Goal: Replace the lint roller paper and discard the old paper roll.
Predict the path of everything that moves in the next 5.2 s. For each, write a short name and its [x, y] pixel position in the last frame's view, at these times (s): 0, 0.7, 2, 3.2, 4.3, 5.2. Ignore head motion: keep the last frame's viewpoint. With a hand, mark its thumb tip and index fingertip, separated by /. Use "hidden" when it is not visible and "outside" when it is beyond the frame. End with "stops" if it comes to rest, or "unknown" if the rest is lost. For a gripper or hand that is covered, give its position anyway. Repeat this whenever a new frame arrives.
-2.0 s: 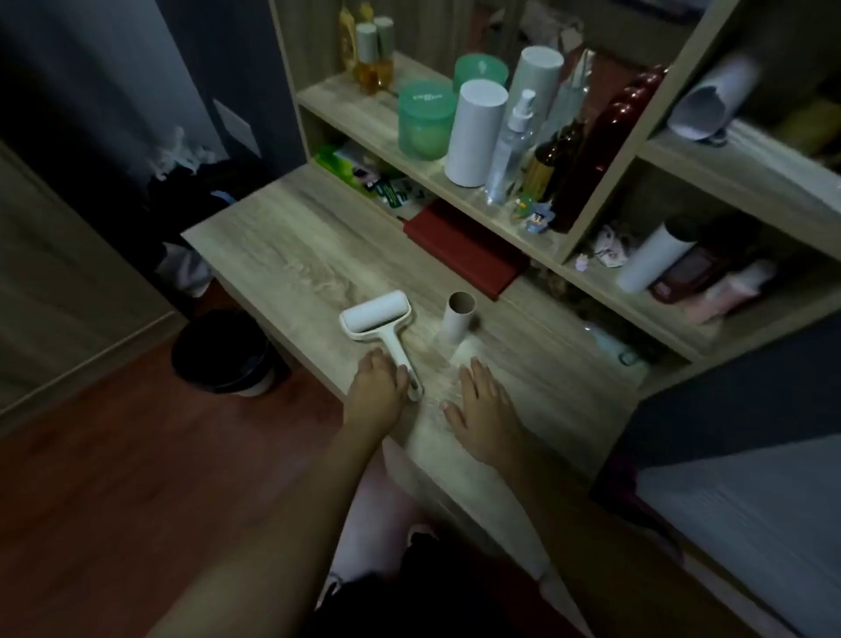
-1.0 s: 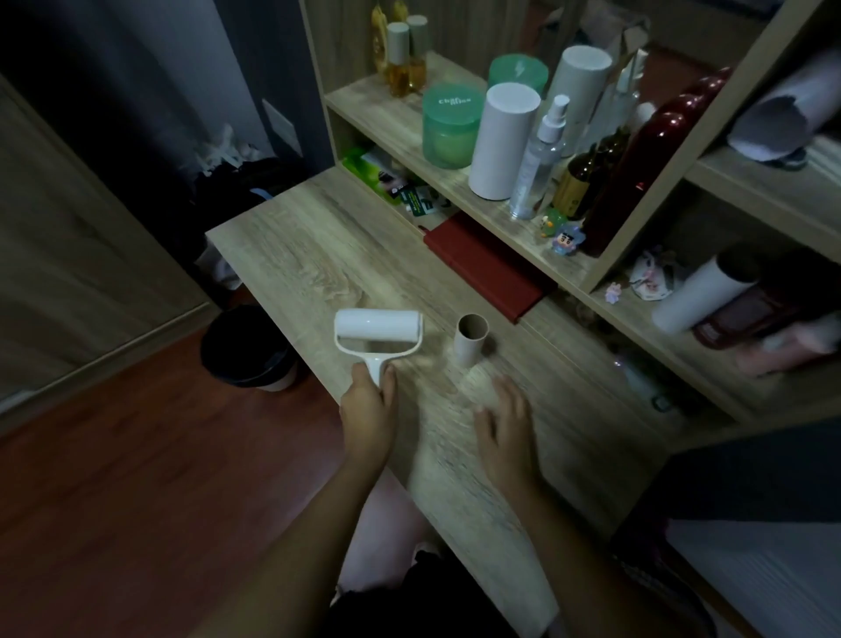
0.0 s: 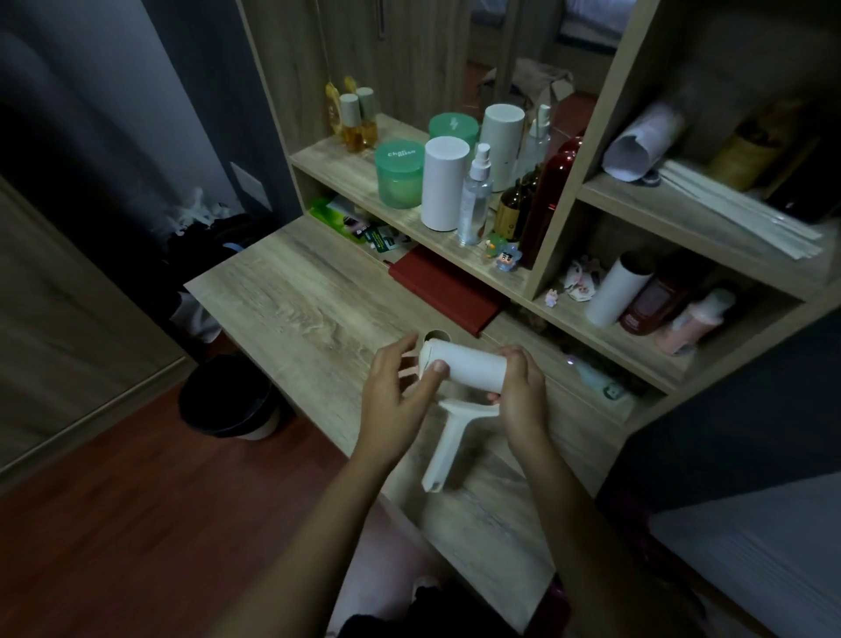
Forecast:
white lint roller handle: [459, 413] [492, 433] [478, 465] [486, 445] [460, 438] [460, 438]
white lint paper roll: [465, 366] [485, 385] [455, 404] [399, 383] [409, 398] [338, 406]
left hand: [442, 361]/[423, 336] [476, 399]/[443, 380] [425, 395]/[426, 382] [371, 392]/[376, 385] [375, 397]/[384, 391] [307, 414]/[311, 407]
right hand: [511, 351]/[494, 352] [524, 354]/[509, 365] [496, 375]/[489, 375] [492, 375]/[473, 360] [435, 392]/[432, 362] [414, 429]/[416, 412]

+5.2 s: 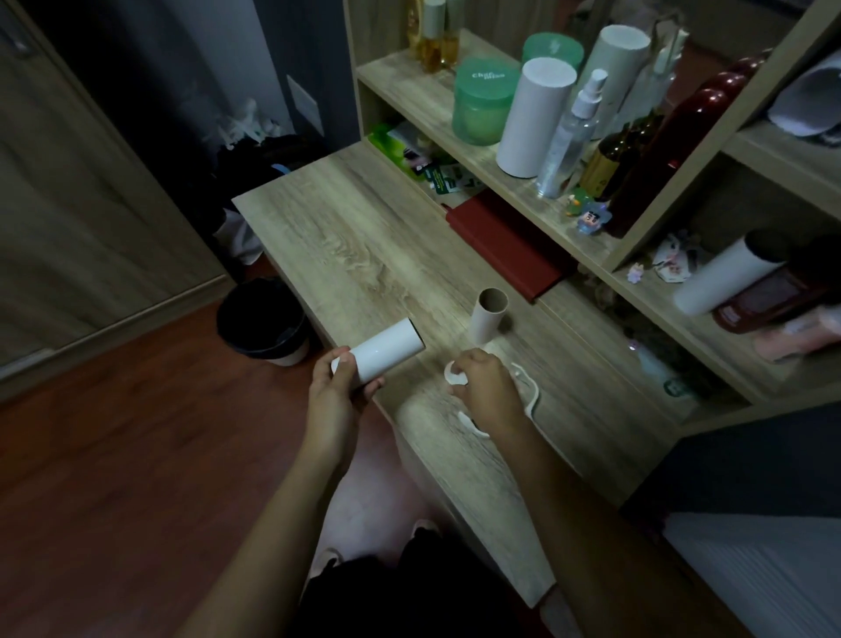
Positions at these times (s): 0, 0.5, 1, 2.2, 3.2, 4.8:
white lint paper roll: [381, 351] [461, 359] [504, 351] [533, 359] [262, 321] [285, 336]
white round end cap: hidden hidden [470, 339] [428, 342] stops
left hand: [348, 354]/[352, 347] [439, 345]/[443, 337] [479, 343]/[484, 323] [435, 359]/[425, 314] [174, 294]/[170, 290] [158, 261]/[152, 265]
right hand: [450, 387]/[454, 370] [514, 336]/[499, 320] [552, 338]/[539, 330] [581, 351]/[575, 341] [225, 271]/[229, 276] [202, 266]/[230, 257]

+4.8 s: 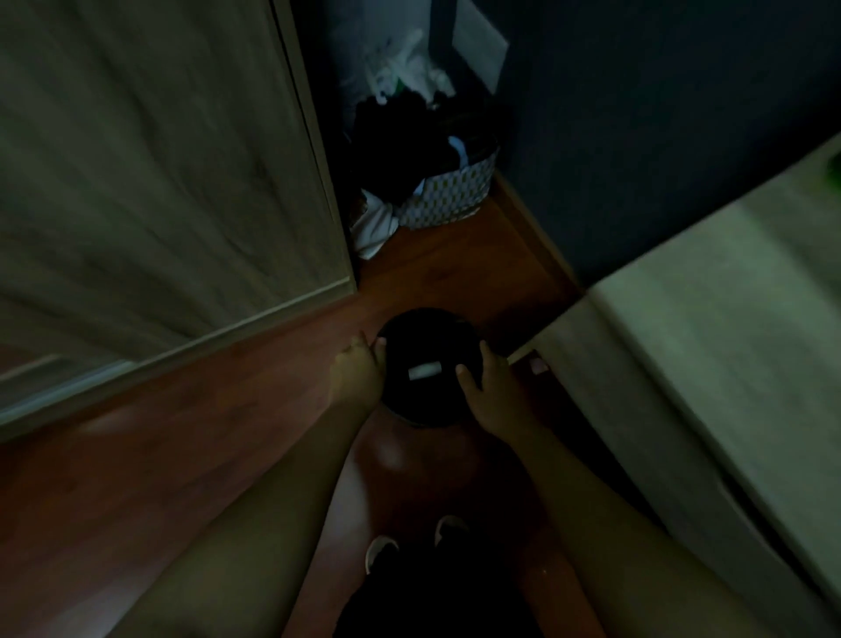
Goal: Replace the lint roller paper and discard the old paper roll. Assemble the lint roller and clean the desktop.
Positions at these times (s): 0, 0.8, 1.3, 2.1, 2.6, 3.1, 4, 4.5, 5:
left hand: [381, 341]/[357, 335] outside outside outside outside outside outside outside outside
right hand: [459, 362]/[483, 338] outside outside outside outside outside outside outside outside

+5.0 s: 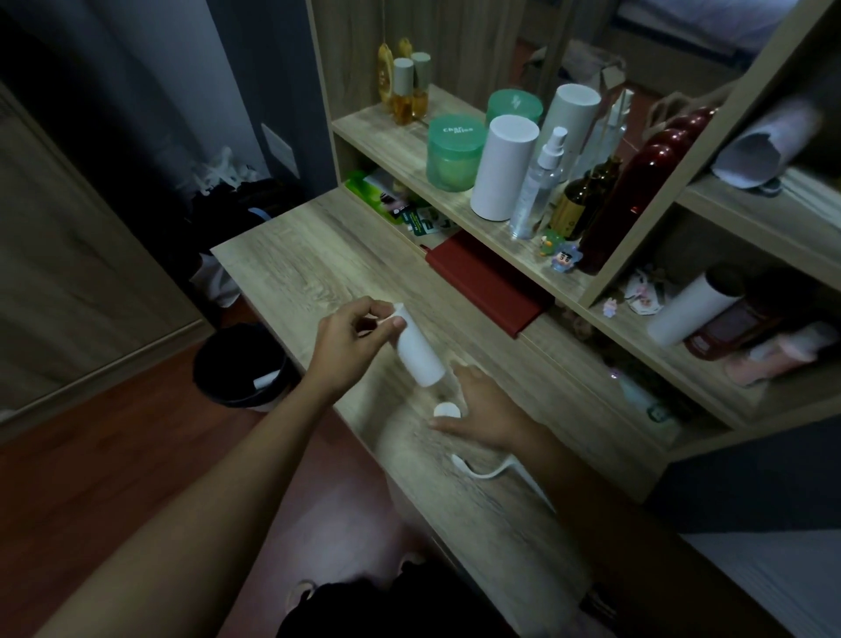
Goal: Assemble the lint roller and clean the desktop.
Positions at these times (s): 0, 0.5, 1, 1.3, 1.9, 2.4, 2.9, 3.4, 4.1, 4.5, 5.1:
white lint roller handle: [510, 462] [510, 462] [510, 462] [510, 462] [510, 462] [510, 462] [507, 461] [500, 410] [491, 402] [485, 400] [460, 391]
white lint paper roll: [417, 349] [404, 339] [411, 337] [413, 341] [400, 345] [420, 351] [433, 357] [434, 373] [440, 375] [434, 379] [415, 354]
white round end cap: [447, 412] [441, 379] [449, 347] [449, 349] [423, 367] [440, 358] [450, 366] [443, 413] [449, 416] [437, 418] hidden
white round end cap: [396, 310] [372, 309] [371, 320] [374, 327] [374, 322] hidden hidden hidden hidden hidden hidden
left hand: [399, 318]/[394, 316] [371, 311]/[372, 317] [370, 320]/[372, 327] [374, 324]/[375, 332] [384, 319]/[381, 320] [404, 332]/[405, 338] [418, 339]/[417, 339] [432, 361]/[424, 333] [439, 363]/[435, 335] [433, 361]/[433, 336] [443, 365]/[417, 321]
right hand: [427, 423]/[451, 359] [437, 394]/[446, 361] [441, 367]/[453, 332] [440, 367]/[454, 332] [430, 363]/[433, 346] [460, 345]/[467, 327] [518, 422]/[528, 431] [505, 348]/[498, 359] [489, 335]/[475, 347] [484, 334]/[470, 344] [460, 320]/[456, 335]

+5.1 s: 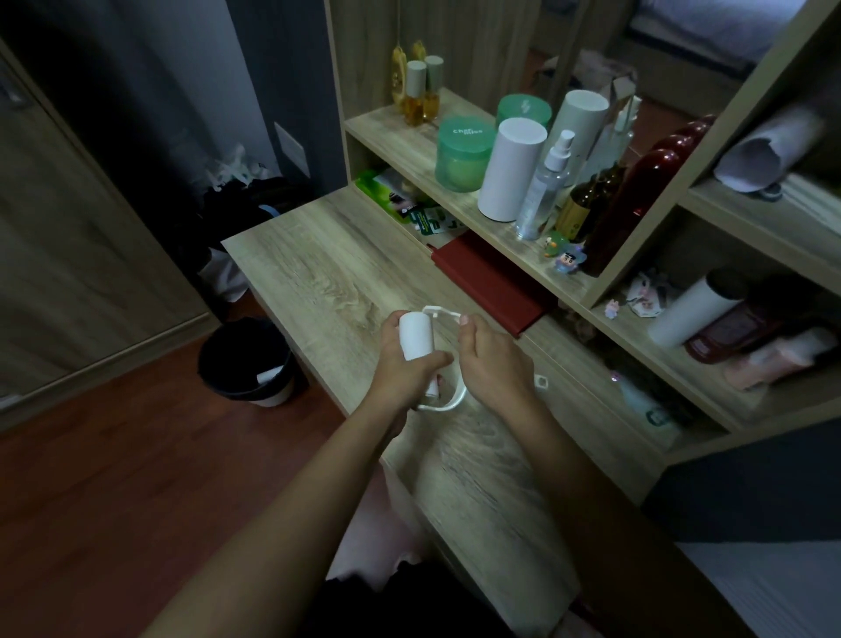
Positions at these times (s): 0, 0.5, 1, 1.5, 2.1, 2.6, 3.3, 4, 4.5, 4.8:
white lint roller handle: [461, 383] [441, 383] [435, 383] [431, 367] [422, 360] [422, 363] [453, 315] [452, 307] [342, 275] [154, 212]
white lint paper roll: [418, 347] [405, 347] [402, 345] [400, 329] [408, 312] [405, 311] [432, 266] [428, 256] [335, 227] [159, 181]
left hand: [446, 359]/[421, 315] [426, 372]/[412, 317] [419, 373]/[411, 317] [410, 350]/[392, 297] [397, 336]/[410, 270] [396, 333]/[406, 267] [429, 281]/[404, 239] [380, 244]/[362, 178] [298, 269]/[287, 205] [41, 228]/[9, 191]
right hand: [463, 315]/[459, 331] [440, 322]/[435, 349] [440, 317]/[430, 331] [434, 348]/[425, 347] [415, 381]/[413, 369] [416, 386]/[412, 372] [430, 347]/[432, 349] [435, 337]/[440, 344] [334, 312]/[341, 308] [167, 229]/[190, 258]

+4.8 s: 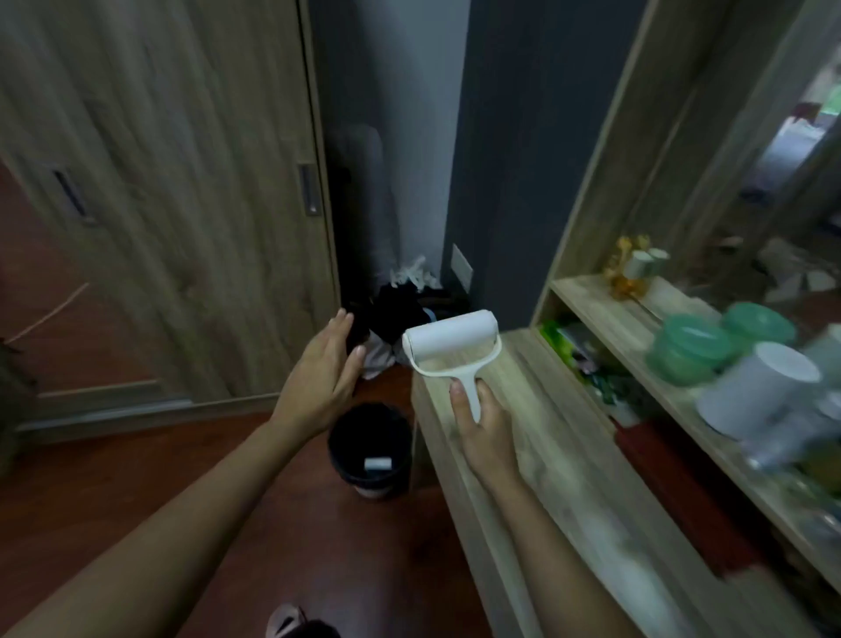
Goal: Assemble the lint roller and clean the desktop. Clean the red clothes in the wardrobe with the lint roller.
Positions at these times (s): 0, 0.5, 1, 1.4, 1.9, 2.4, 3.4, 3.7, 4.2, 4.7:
white lint roller handle: [465, 375] [327, 240] [342, 181] [357, 148] [338, 147] [245, 146] [170, 149] [168, 145] [202, 135] [146, 84]
white lint paper roll: [451, 334] [318, 212] [335, 158] [351, 127] [334, 127] [238, 126] [159, 129] [157, 125] [193, 116] [129, 61]
wooden sliding wardrobe door: [197, 210] [197, 210] [197, 210] [218, 143] [214, 136] [100, 129] outside outside outside outside
red shirt: hidden hidden hidden hidden hidden hidden [110, 83] [110, 83] [118, 78] [65, 78]
left hand: [356, 345]/[341, 309] [255, 270]/[254, 257] [284, 216]/[285, 214] [306, 199]/[317, 192] [283, 206]/[285, 205] [174, 197]/[173, 204] [53, 195]/[53, 200] [54, 195]/[60, 203] [142, 94]/[142, 103] outside/[6, 65]
right hand: [446, 375]/[444, 397] [319, 248]/[312, 254] [333, 182]/[331, 190] [349, 152]/[347, 161] [331, 152]/[328, 157] [233, 151]/[236, 163] [162, 154]/[167, 169] [160, 150]/[164, 164] [195, 140]/[196, 152] [144, 94]/[145, 100]

